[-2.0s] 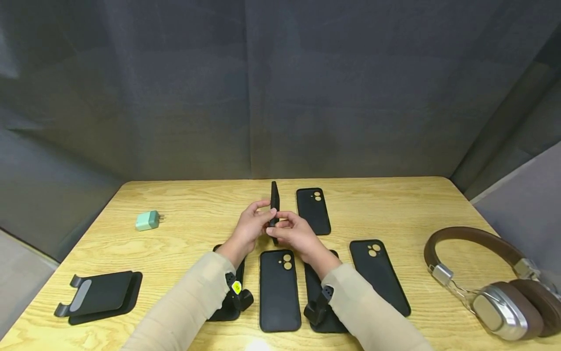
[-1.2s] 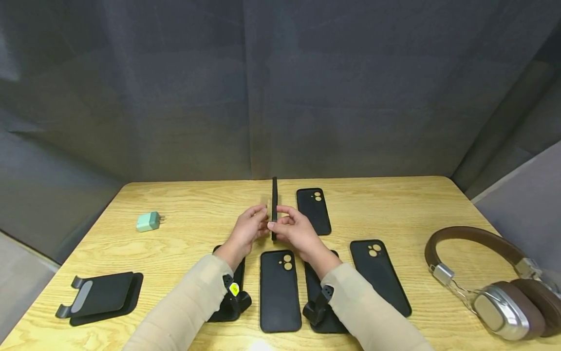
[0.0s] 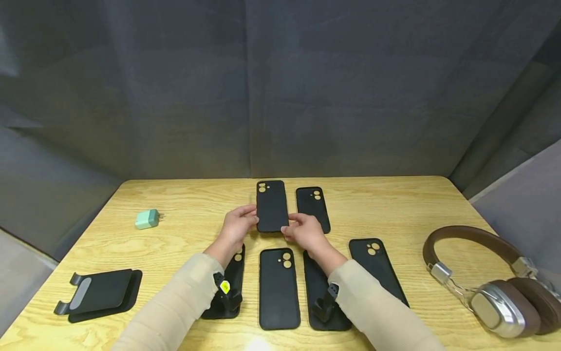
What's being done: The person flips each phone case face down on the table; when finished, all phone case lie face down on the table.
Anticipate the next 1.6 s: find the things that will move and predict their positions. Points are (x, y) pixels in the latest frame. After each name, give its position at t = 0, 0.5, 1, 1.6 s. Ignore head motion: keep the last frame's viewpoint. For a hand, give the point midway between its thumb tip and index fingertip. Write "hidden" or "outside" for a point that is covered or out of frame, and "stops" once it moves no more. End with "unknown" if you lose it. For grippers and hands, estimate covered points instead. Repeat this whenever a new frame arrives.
left hand: (266, 211) (267, 218) (266, 218) (278, 205)
right hand: (293, 220) (292, 224) (291, 227) (305, 210)

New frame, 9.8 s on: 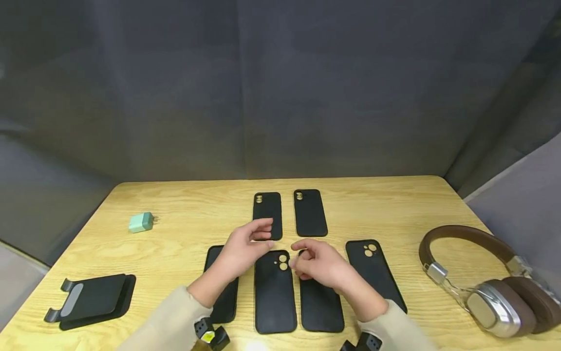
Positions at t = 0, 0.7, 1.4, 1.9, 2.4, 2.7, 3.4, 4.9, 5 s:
black phone case: (221, 285) (221, 285) (218, 281) (219, 282) (217, 276) (212, 275) (218, 280) (224, 274) (225, 272)
left hand: (282, 230) (216, 259) (216, 266) (216, 267) (213, 258) (212, 252) (231, 254) stops
right hand: (298, 252) (251, 295) (242, 290) (245, 287) (243, 286) (234, 289) (235, 292) (223, 299) (223, 298)

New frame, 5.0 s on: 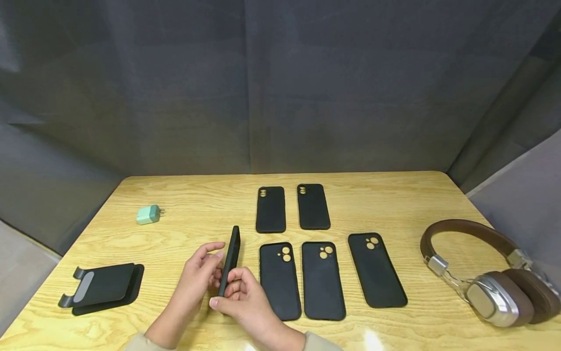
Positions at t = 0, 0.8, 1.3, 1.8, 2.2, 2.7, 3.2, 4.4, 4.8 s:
black phone case: (231, 262) (224, 259) (220, 261) (221, 270) stops
left hand: (235, 248) (227, 249) (214, 251) (216, 258) (214, 262) (215, 265) (214, 266) (262, 257) (269, 257)
right hand: (229, 287) (233, 279) (241, 277) (240, 284) (239, 286) (239, 285) (241, 286) (291, 277) (299, 285)

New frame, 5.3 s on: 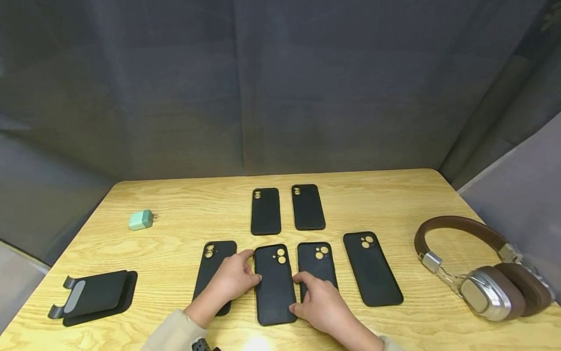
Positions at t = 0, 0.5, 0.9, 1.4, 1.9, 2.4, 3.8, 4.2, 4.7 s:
black phone case: (274, 284) (274, 282) (273, 277) (263, 271) (256, 273) (254, 276) (255, 273) (255, 274) (259, 267)
left hand: (266, 260) (263, 257) (264, 250) (257, 242) (260, 244) (261, 245) (265, 247) (265, 247) (259, 243)
right hand: (298, 291) (299, 289) (299, 283) (287, 281) (274, 286) (269, 292) (262, 294) (259, 297) (263, 291)

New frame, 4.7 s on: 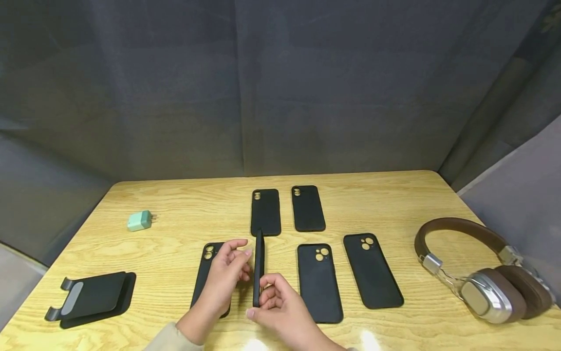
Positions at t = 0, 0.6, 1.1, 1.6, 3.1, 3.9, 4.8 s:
black phone case: (259, 269) (262, 262) (264, 261) (266, 263) (264, 279) stops
left hand: (259, 244) (268, 253) (261, 252) (256, 252) (263, 273) (266, 267) (302, 256)
right hand: (263, 293) (266, 289) (280, 283) (289, 285) (286, 296) (289, 288) (337, 288)

